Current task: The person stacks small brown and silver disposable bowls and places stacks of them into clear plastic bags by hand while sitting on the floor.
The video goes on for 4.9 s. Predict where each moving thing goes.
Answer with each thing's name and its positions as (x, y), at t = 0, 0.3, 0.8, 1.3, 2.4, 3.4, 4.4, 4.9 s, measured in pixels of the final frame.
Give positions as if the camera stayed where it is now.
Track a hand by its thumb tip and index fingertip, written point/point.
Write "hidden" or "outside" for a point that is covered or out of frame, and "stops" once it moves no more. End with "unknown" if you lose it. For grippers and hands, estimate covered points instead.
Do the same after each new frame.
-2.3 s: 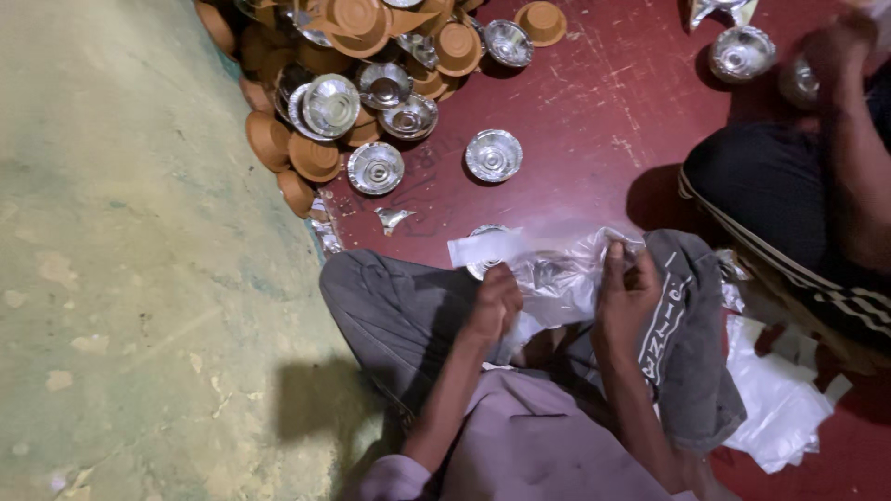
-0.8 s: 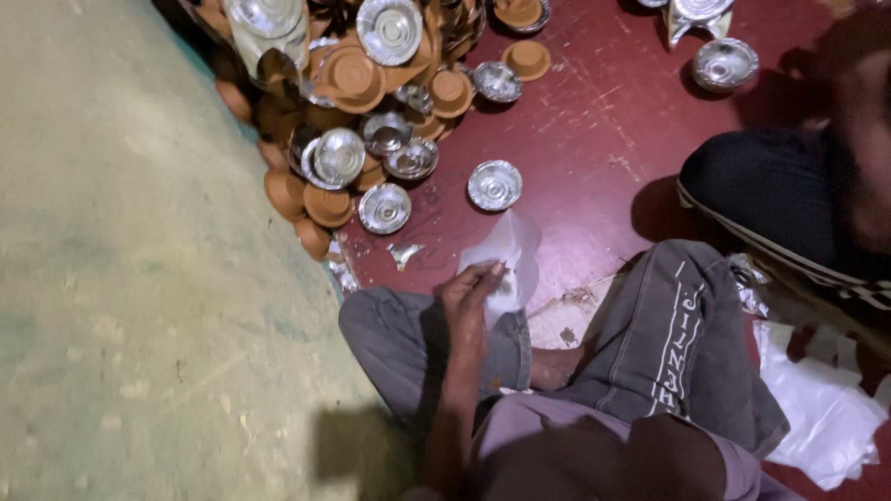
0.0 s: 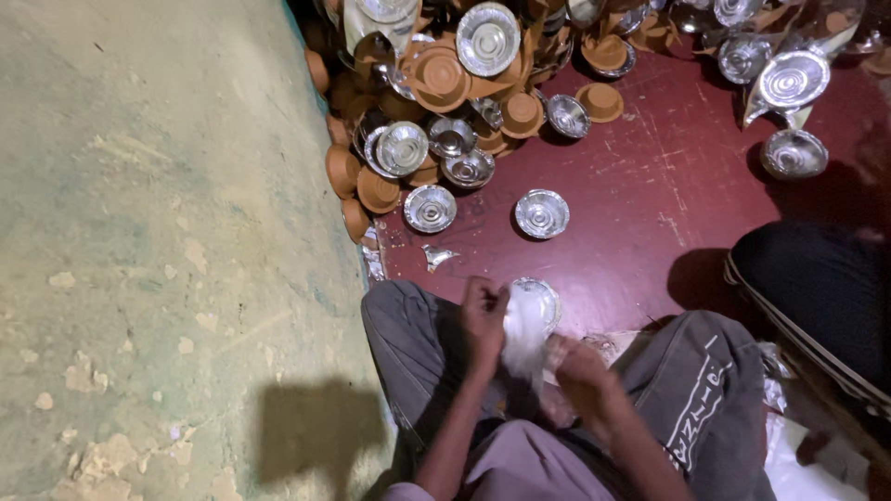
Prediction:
clear plastic bag: (529, 334) (559, 318) (574, 354) (549, 350) (576, 363) (594, 385) (580, 317) hidden
short stack of bowls: (533, 302) (542, 305) (578, 366) (553, 340) (585, 375) (599, 397) (589, 305) hidden
left hand: (510, 296)/(502, 290) (526, 303)/(525, 287) (544, 316)/(549, 319) (538, 333)/(523, 322) (574, 322)/(570, 331) (608, 361)/(603, 356) (571, 333)/(574, 335) (682, 447)/(688, 439)
right hand: (565, 365)/(552, 349) (594, 309)/(589, 301) (563, 310)/(560, 300) (559, 381)/(556, 356) (594, 352)/(597, 335) (609, 343)/(595, 350) (761, 455)/(774, 437) (692, 391)/(692, 377)

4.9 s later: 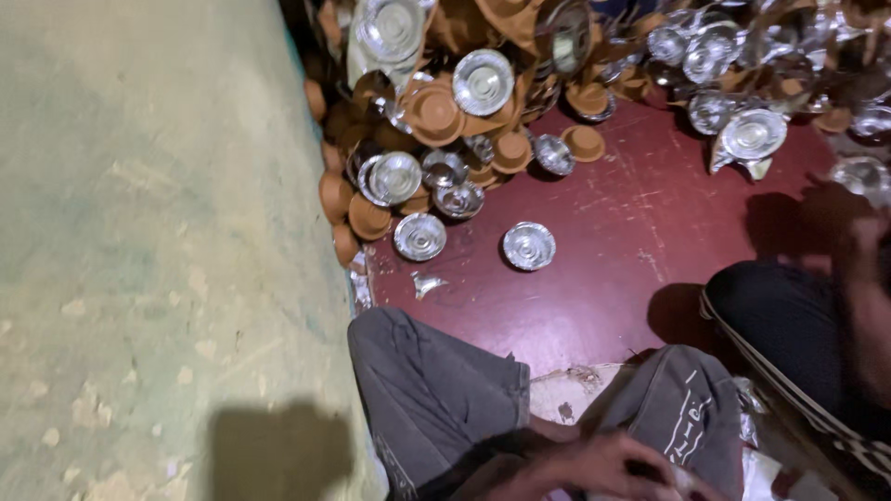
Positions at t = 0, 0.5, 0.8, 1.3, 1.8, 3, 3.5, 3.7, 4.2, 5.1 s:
small silver bowl: (419, 235) (419, 235) (419, 235) (419, 235) (494, 224) hidden hidden hidden hidden hidden
small silver bowl: (529, 245) (529, 245) (529, 245) (529, 245) (529, 245) (640, 194) hidden hidden hidden hidden
left hand: (660, 495)/(666, 486) (637, 397)/(639, 394) (581, 368)/(584, 366) (401, 255)/(395, 264) (458, 268)/(459, 259) (536, 292)/(538, 263) (453, 238)/(442, 224) (538, 299)/(556, 280) (475, 287)/(448, 251) (466, 272)/(440, 244)
right hand: (673, 437)/(673, 423) (718, 465)/(716, 456) outside/(707, 494) (693, 458)/(689, 453) (693, 448)/(684, 449) (686, 399)/(688, 398) (679, 409)/(686, 404) (676, 395)/(684, 388) (553, 159)/(578, 135) (509, 202)/(522, 170)

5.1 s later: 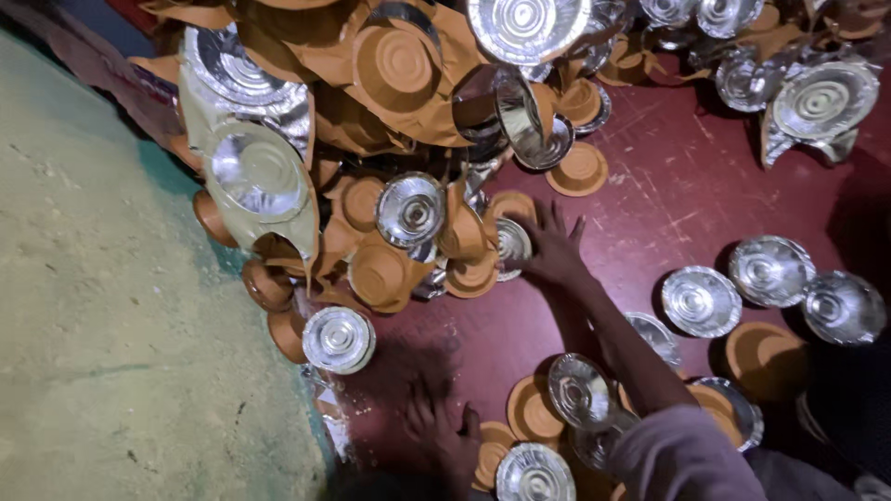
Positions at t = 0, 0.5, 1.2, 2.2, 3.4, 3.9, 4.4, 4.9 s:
tall stack of bowls: hidden hidden hidden outside outside outside (504, 487) (483, 457)
left hand: (470, 404)/(427, 377) (467, 400)/(443, 375) (473, 400)/(449, 387) outside outside outside (490, 473)/(474, 461) (469, 452)/(451, 427)
right hand: (508, 271)/(515, 218) (596, 254)/(601, 212) (632, 362)/(635, 340) (581, 375)/(577, 362) outside outside outside outside

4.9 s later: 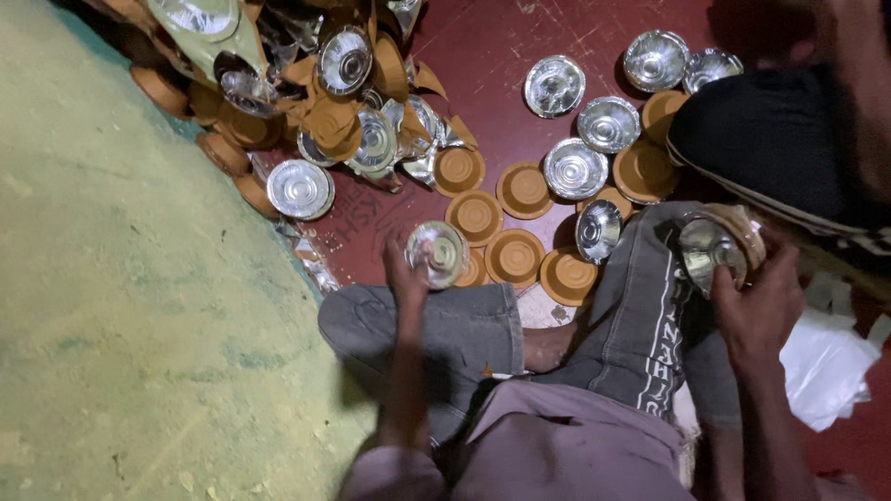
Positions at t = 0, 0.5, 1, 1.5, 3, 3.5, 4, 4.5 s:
tall stack of bowls: (436, 255) (480, 279) (486, 310) (468, 277) (469, 285) (476, 288) (460, 286) (507, 313)
left hand: (424, 252)/(406, 235) (477, 270)/(473, 260) (480, 289)/(470, 273) (462, 265)/(454, 251) (461, 270)/(456, 255) (468, 272)/(462, 262) (433, 283)/(453, 276) (462, 303)/(499, 288)
right hand: (723, 262)/(767, 235) (564, 226)/(574, 205) (602, 116)/(616, 101) (571, 74)/(601, 44) (571, 170)/(587, 141) (545, 204)/(579, 168) (558, 229)/(607, 191) (564, 334)/(604, 251)

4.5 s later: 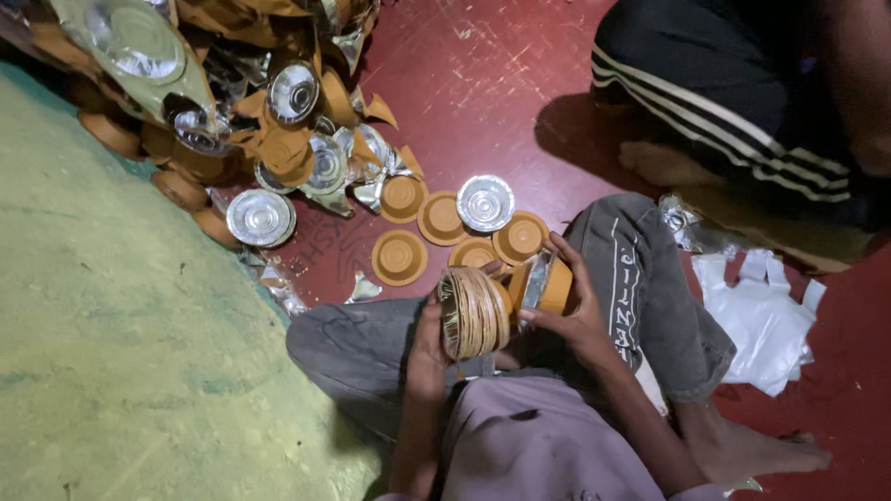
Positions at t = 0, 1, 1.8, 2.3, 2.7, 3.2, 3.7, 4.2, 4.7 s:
tall stack of bowls: (473, 312) (477, 291) (453, 290) (266, 244) (266, 228) (382, 282) (442, 302) (450, 308) (415, 323)
small brown bowl: (398, 257) (398, 257) hidden hidden (440, 239) (438, 252) (489, 288) hidden hidden
small brown bowl: (444, 218) (444, 218) (444, 218) (444, 218) (444, 218) (444, 218) (444, 218) (475, 213) hidden
left hand: (428, 307)/(463, 288) (442, 288)/(460, 276) (446, 293)/(433, 266) (250, 250)/(258, 247) (253, 236)/(243, 246) (360, 285)/(356, 276) (406, 303)/(423, 290) (417, 313)/(433, 298) (404, 302)/(419, 286)
right hand: (522, 321)/(551, 239) (555, 293)/(566, 255) (502, 223)/(498, 189) (410, 257)/(408, 225) (429, 263)/(438, 228) (426, 243)/(433, 206) (494, 224)/(478, 246) (465, 220)/(477, 181) (451, 303)/(438, 265)

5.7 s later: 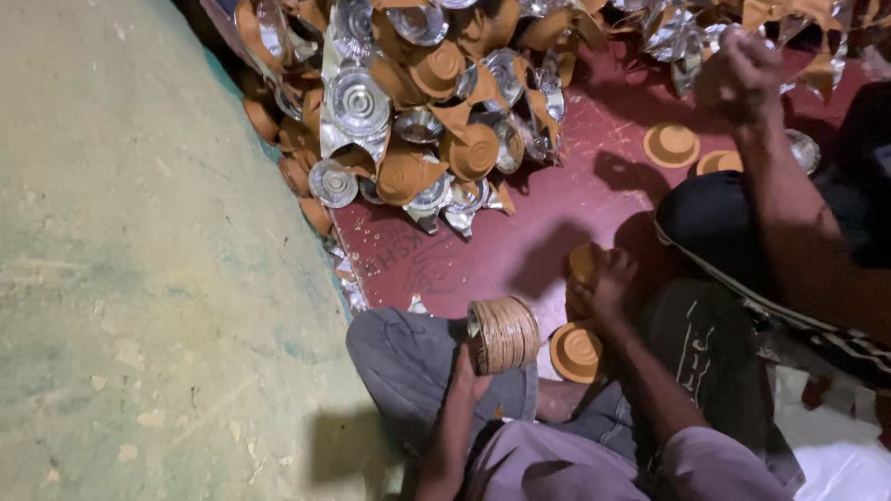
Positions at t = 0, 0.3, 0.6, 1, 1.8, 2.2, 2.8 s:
tall stack of bowls: (503, 334) (502, 332) (499, 329) (496, 343) (506, 351) (495, 342) (435, 297)
small brown bowl: (586, 264) (583, 278) (581, 283) (572, 303) hidden hidden hidden
small brown bowl: (578, 351) (578, 351) (578, 351) (559, 356) hidden hidden hidden
left hand: (462, 334)/(488, 323) (468, 328)/(490, 318) (471, 323)/(491, 315) (466, 329)/(484, 318) (467, 331)/(488, 320) (465, 330)/(484, 323) (422, 292)/(420, 287)
right hand: (574, 272)/(593, 243) (564, 296)/(584, 251) (564, 309)/(584, 267) (562, 315)/(583, 282) (571, 392)/(543, 365) (571, 367)/(540, 341) (596, 300)/(606, 291)

